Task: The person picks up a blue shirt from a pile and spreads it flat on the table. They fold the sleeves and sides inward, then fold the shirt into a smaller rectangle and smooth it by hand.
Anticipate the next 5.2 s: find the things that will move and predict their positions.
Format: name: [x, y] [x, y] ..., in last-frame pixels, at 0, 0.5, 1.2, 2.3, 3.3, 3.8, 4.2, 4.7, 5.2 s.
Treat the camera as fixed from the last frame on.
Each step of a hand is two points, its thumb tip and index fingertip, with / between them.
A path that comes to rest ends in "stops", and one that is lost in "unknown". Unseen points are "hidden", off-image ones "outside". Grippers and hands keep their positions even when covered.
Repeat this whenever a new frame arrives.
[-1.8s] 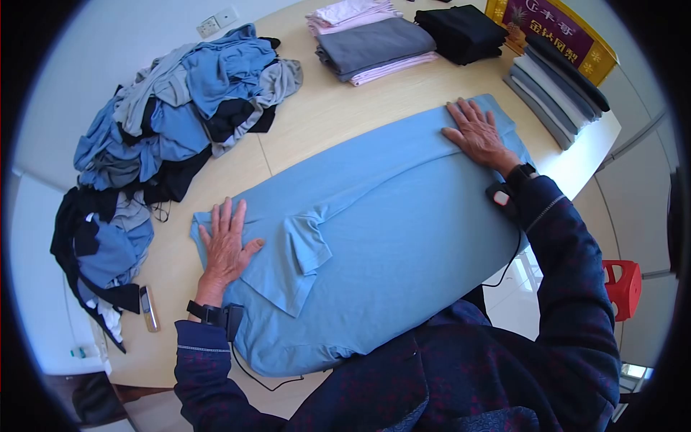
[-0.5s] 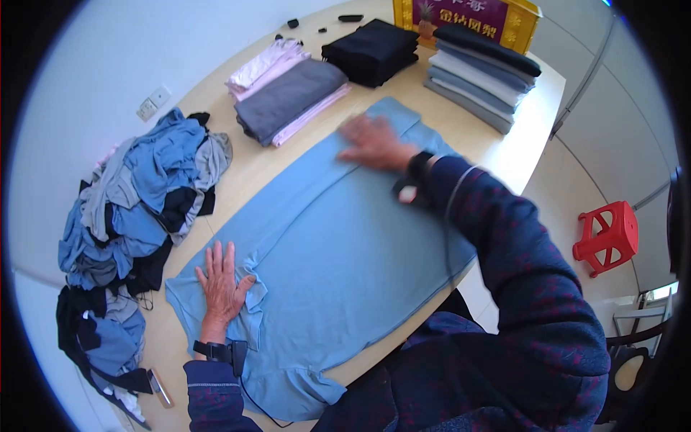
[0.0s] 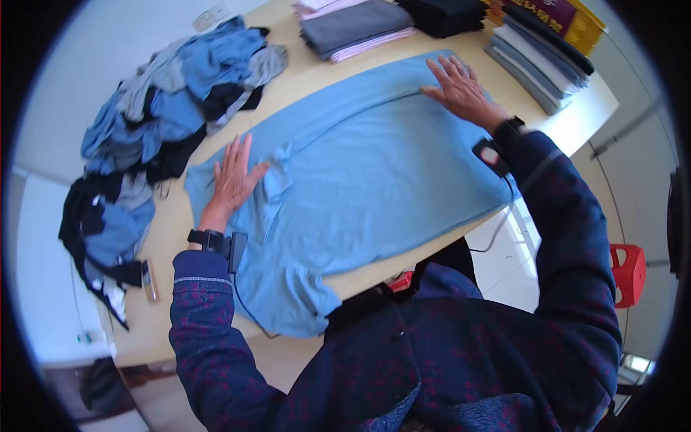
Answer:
light blue T-shirt: [348, 181] [334, 194] [333, 196] [356, 191] [321, 158] [296, 167] [293, 170] [298, 168] [300, 175]
left hand: [267, 167]/[247, 137] [312, 293]/[279, 250] [311, 313]/[268, 265] [304, 324]/[295, 313] [222, 170]/[227, 171] [211, 251]/[207, 256] [222, 259]/[212, 263] [209, 251]/[203, 240] [215, 265]/[206, 247]
right hand: [421, 92]/[428, 62] [358, 234]/[349, 189] [504, 151]/[508, 124] [532, 188]/[529, 176] [484, 91]/[478, 87] [471, 99]/[468, 81] [450, 127]/[451, 108] stops

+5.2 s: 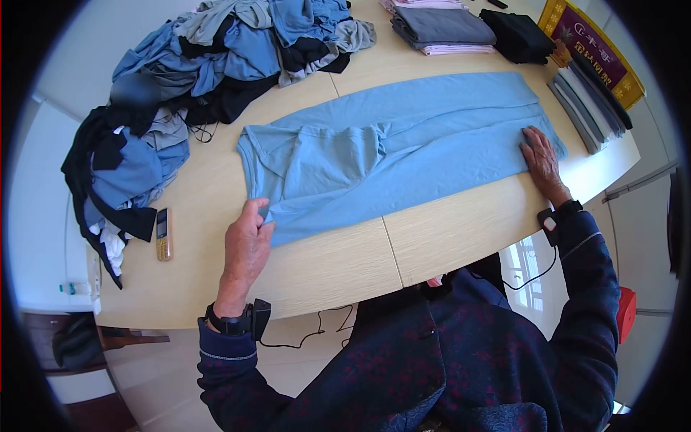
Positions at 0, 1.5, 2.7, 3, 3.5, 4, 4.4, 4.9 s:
light blue T-shirt: [399, 149] [403, 158] [398, 156] [399, 156] [397, 155] [405, 145] [409, 138] [409, 138]
right hand: [524, 145]/[526, 130] [329, 150]/[332, 136] [318, 131]/[315, 132] [317, 128]/[311, 123] [315, 115]/[309, 109] [383, 197]/[365, 181] [473, 214]/[467, 200] [534, 162]/[533, 148]

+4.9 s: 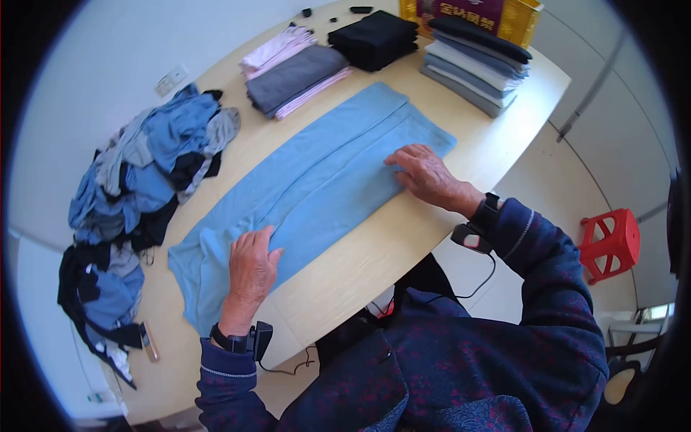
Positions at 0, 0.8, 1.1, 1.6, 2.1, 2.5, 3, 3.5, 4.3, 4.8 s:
light blue T-shirt: [310, 194] [313, 193] [309, 192] [298, 198] [296, 199] [296, 201] [307, 223] [314, 218] stops
left hand: [278, 254]/[271, 230] [329, 266]/[306, 216] [328, 263]/[307, 216] [318, 300]/[284, 253] [287, 289]/[252, 251] [287, 296]/[251, 256] [289, 341]/[253, 295] [313, 311]/[283, 265] [307, 298]/[279, 256] [294, 261]/[266, 221]
right hand: [402, 179]/[391, 167] [388, 182]/[379, 144] [416, 146]/[417, 116] [415, 144]/[415, 115] [417, 144]/[417, 116] [419, 147]/[417, 119] [435, 191]/[435, 155] [347, 272]/[334, 228] [445, 184]/[447, 148] [296, 223]/[293, 178]

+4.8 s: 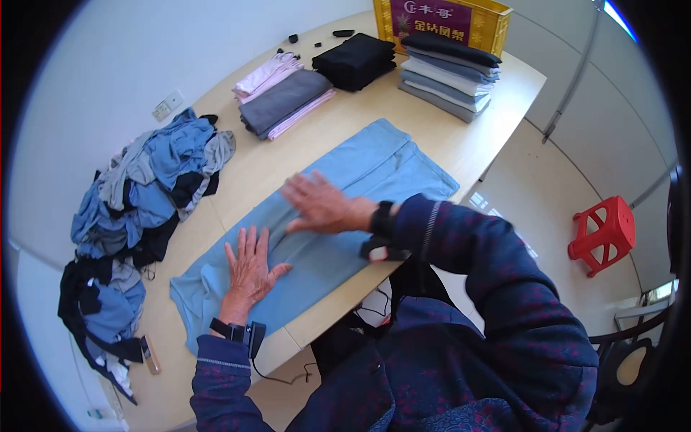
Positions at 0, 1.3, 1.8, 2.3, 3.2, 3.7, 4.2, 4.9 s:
light blue T-shirt: [311, 232] [320, 224] [318, 230] [316, 231] [323, 224] [319, 214] [309, 220] [273, 265]
right hand: [289, 230]/[285, 190] [350, 210]/[345, 174] [403, 167]/[411, 135] [427, 182]/[433, 155] [429, 166]/[428, 160] [421, 185]/[411, 174] [382, 135]/[395, 134] [295, 169]/[289, 142]

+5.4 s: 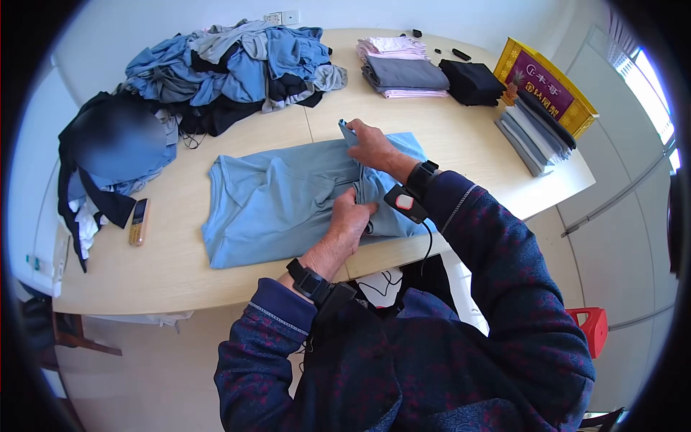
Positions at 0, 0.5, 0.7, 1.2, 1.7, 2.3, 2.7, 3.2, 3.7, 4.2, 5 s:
light blue T-shirt: [315, 200] [341, 197] [350, 198] [352, 194] [352, 194] [352, 191] [353, 185] [354, 183] [347, 190] [352, 184] [341, 195]
left hand: [373, 205]/[369, 194] [367, 214]/[348, 193] [363, 212]/[345, 186] [364, 215]/[365, 188] [380, 231]/[373, 215] [386, 212]/[359, 165] [369, 175]/[349, 148] [345, 150]/[335, 141] [333, 145]/[329, 136] [341, 139]/[332, 121] [299, 223]/[269, 192]
right hand: [350, 149]/[350, 128] [412, 151]/[414, 139] [444, 167]/[445, 156] [453, 200]/[449, 190] [451, 205]/[449, 198] [396, 180]/[402, 150] stops

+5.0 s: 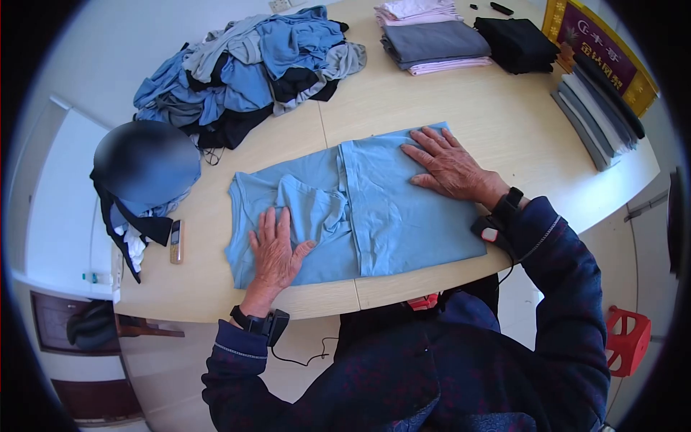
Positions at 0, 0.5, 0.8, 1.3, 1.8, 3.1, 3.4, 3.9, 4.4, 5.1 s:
light blue T-shirt: [356, 211] [382, 215] [408, 207] [438, 171] [428, 171] [389, 187] stops
left hand: [314, 244]/[282, 211] [333, 233]/[316, 188] [367, 215]/[355, 169] [400, 160]/[403, 121] [386, 145]/[388, 108] [314, 292]/[336, 272] [390, 333]/[398, 292] [424, 263]/[429, 221] [450, 187]/[457, 176] [447, 177]/[455, 174]
right hand: [412, 181]/[408, 144] [457, 212]/[461, 172] [494, 218]/[502, 184] [523, 215]/[534, 185] [521, 222]/[530, 192] [510, 245]/[516, 221] [500, 251]/[498, 227] [485, 265]/[491, 241] [481, 270]/[490, 235] [482, 271]/[487, 246]

